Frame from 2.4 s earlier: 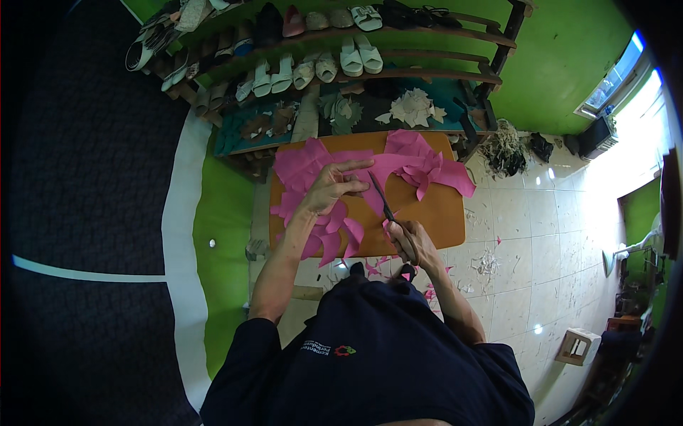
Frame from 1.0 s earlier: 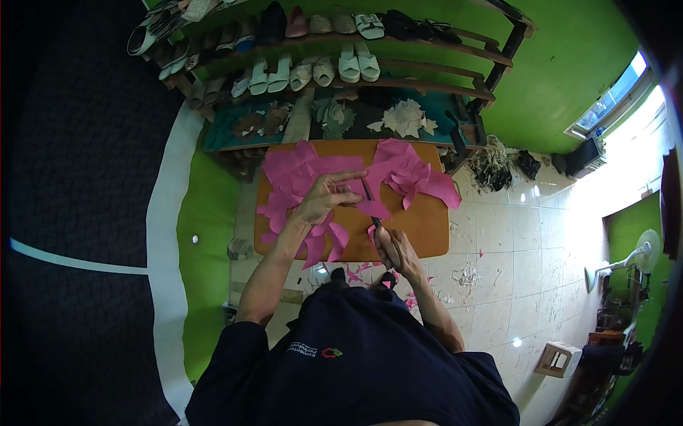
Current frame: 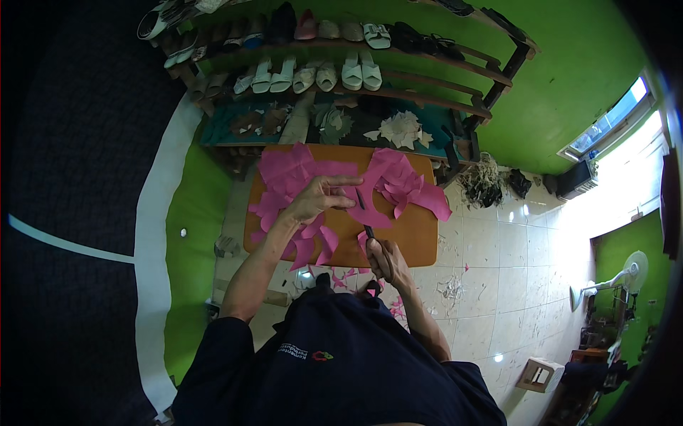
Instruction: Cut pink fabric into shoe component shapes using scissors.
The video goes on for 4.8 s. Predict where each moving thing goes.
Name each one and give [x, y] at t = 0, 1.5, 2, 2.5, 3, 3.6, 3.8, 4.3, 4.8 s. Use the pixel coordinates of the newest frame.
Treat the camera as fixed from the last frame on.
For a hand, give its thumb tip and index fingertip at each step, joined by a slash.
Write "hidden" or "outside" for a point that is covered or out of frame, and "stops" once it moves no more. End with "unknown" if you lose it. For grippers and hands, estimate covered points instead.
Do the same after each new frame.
curved pink fabric piece: [364, 200] [366, 196] [360, 187] [354, 187] [355, 195] [355, 195] [355, 195] [360, 204] [359, 206]
right hand: [369, 240]/[374, 258] [372, 235]/[374, 254] [370, 233]/[371, 250] stops

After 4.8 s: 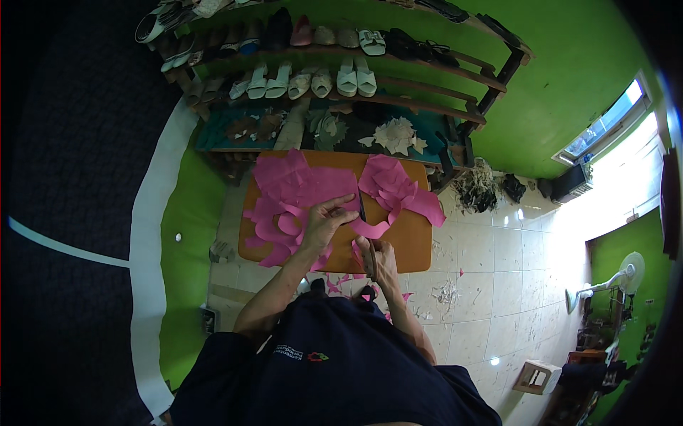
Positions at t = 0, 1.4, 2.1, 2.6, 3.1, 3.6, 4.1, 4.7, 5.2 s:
dark metal scissors: [368, 236] [375, 245] [417, 293] [423, 286] [399, 269] [383, 274] [369, 274] [375, 241] [377, 232]
curved pink fabric piece: [353, 213] [356, 221] [394, 222] [401, 211] stops
curved pink fabric piece: hidden hidden hidden hidden [291, 224] [291, 217] [329, 202] [377, 203] [377, 202]
small pink fabric scraps: [356, 249] [356, 249] [356, 249] [376, 262] hidden hidden hidden hidden hidden
left hand: [355, 215]/[353, 197] [353, 232]/[360, 215] [386, 214]/[390, 195] [376, 277]/[377, 262] [333, 252]/[334, 248] [290, 209]/[288, 205] [320, 201]/[318, 195] [366, 202]/[362, 189] [365, 197]/[362, 184]
right hand: [357, 237]/[363, 256] [368, 251]/[374, 261] [411, 294]/[407, 312] [418, 287]/[415, 307] [394, 270]/[397, 291] [377, 279]/[380, 296] [364, 279]/[367, 290] [370, 243]/[370, 262] [372, 237]/[377, 258]

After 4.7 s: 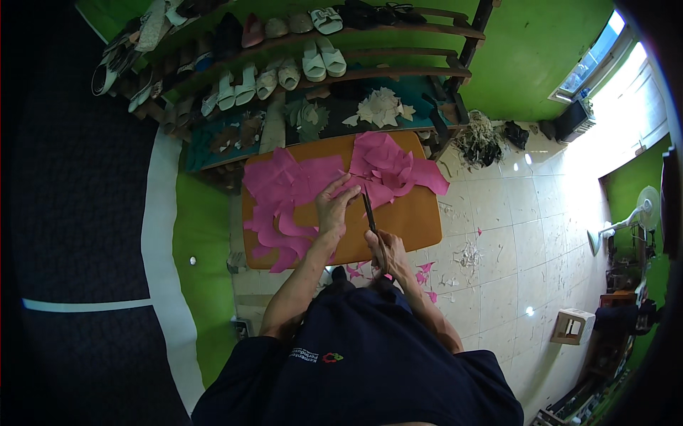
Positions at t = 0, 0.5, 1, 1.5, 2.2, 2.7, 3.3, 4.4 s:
dark metal scissors: [374, 228] [374, 218] [376, 222] [363, 219] [367, 206] stops
curved pink fabric piece: [366, 189] [365, 188] [365, 187] [345, 200] [339, 163] [336, 164] [331, 162] [330, 162]
left hand: [356, 189]/[350, 176] [354, 185]/[348, 171] [356, 187]/[350, 174] [348, 198]/[342, 188] [353, 182]/[341, 159] [351, 180]/[336, 154] [346, 177]/[332, 151] [349, 189]/[334, 157]
right hand: [368, 232]/[374, 250] [368, 225]/[380, 245] [368, 226]/[380, 245] [354, 226]/[367, 237] [359, 214]/[365, 227] [357, 218]/[364, 227] [353, 218]/[365, 230] [354, 219]/[364, 234]

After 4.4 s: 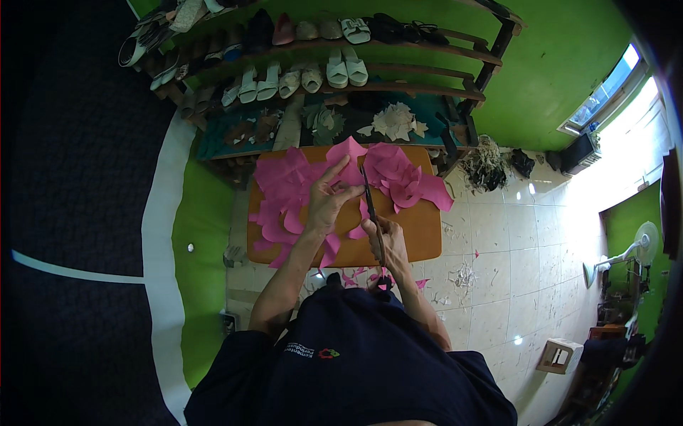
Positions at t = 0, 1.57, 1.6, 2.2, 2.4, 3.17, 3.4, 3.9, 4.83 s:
dark metal scissors: [371, 211] [374, 218] [374, 220] [371, 222] stops
curved pink fabric piece: [348, 162] [351, 164] [351, 167] [362, 181] [361, 182] [364, 192] [363, 192] [360, 189] [357, 192]
left hand: [361, 191]/[350, 159] [348, 186]/[349, 159] [347, 186]/[349, 161] [354, 205]/[363, 177] [353, 205]/[362, 177] [352, 206]/[365, 184] [350, 207]/[363, 183] [355, 203]/[362, 178] [350, 208]/[361, 180]
right hand: [363, 221]/[369, 237] [367, 233]/[384, 248] [367, 235]/[384, 249] [366, 235]/[376, 247] [366, 236]/[377, 250] stops

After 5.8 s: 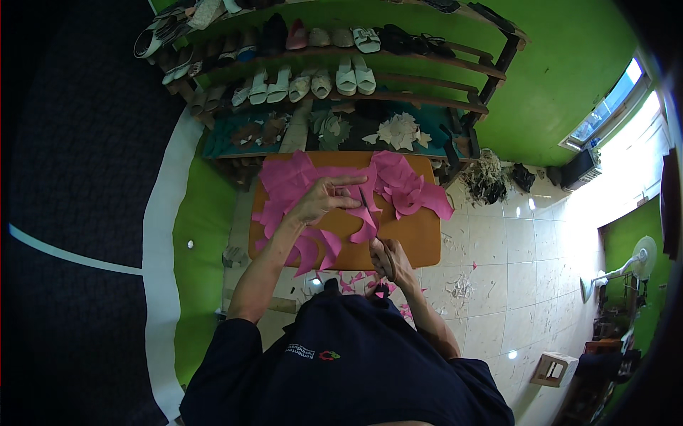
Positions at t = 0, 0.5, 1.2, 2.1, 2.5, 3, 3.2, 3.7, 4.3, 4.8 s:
dark metal scissors: [375, 230] [375, 230] [374, 224] [370, 217] [370, 215] [369, 224] stops
left hand: [356, 208]/[365, 183] [356, 204]/[362, 180] [358, 201]/[357, 176] [361, 200]/[355, 176] [361, 198]/[354, 176] [358, 196]/[353, 180] [362, 203]/[357, 187] [363, 208]/[361, 190] stops
right hand: [370, 239]/[375, 256] [373, 234]/[378, 255] [369, 231]/[375, 249] [368, 226]/[376, 245] [367, 225]/[376, 246] [364, 230]/[369, 246] [366, 226]/[369, 244] [367, 224]/[377, 245] [366, 227]/[381, 253] [367, 233]/[376, 250]

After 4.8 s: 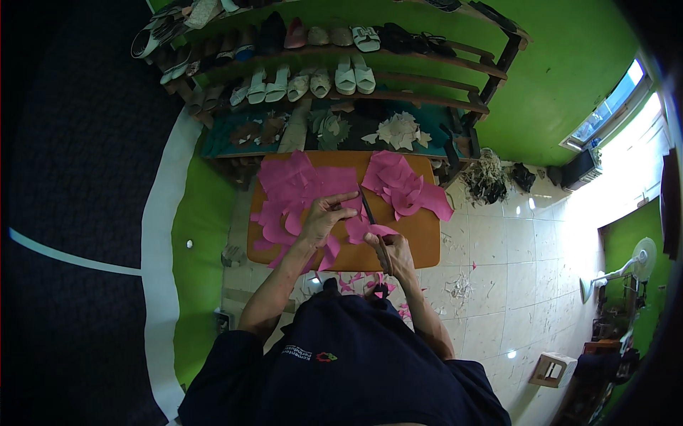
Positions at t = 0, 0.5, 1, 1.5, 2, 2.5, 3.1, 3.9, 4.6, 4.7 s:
dark metal scissors: [374, 226] [373, 231] [369, 253] [372, 249] [371, 230] [372, 228] [369, 227] [371, 225] stops
curved pink fabric piece: [352, 209] [351, 214] [336, 228] [329, 212] [356, 191] [352, 189] [349, 186] [353, 194] [357, 201] [357, 201]
left hand: [353, 214]/[356, 196] [352, 220]/[357, 202] [341, 233]/[345, 218] [329, 210]/[329, 201] [357, 197]/[353, 180] [358, 199]/[352, 176] [355, 195]/[349, 174] [359, 199]/[354, 180] [359, 200]/[357, 186] [359, 201]/[357, 186]
right hand: [366, 236]/[375, 252] [365, 241]/[381, 260] [364, 263]/[375, 274] [365, 257]/[375, 273] [363, 239]/[371, 253] [362, 237]/[374, 251] [361, 237]/[373, 255] [361, 234]/[372, 254] [363, 230]/[368, 248] [363, 230]/[369, 247]

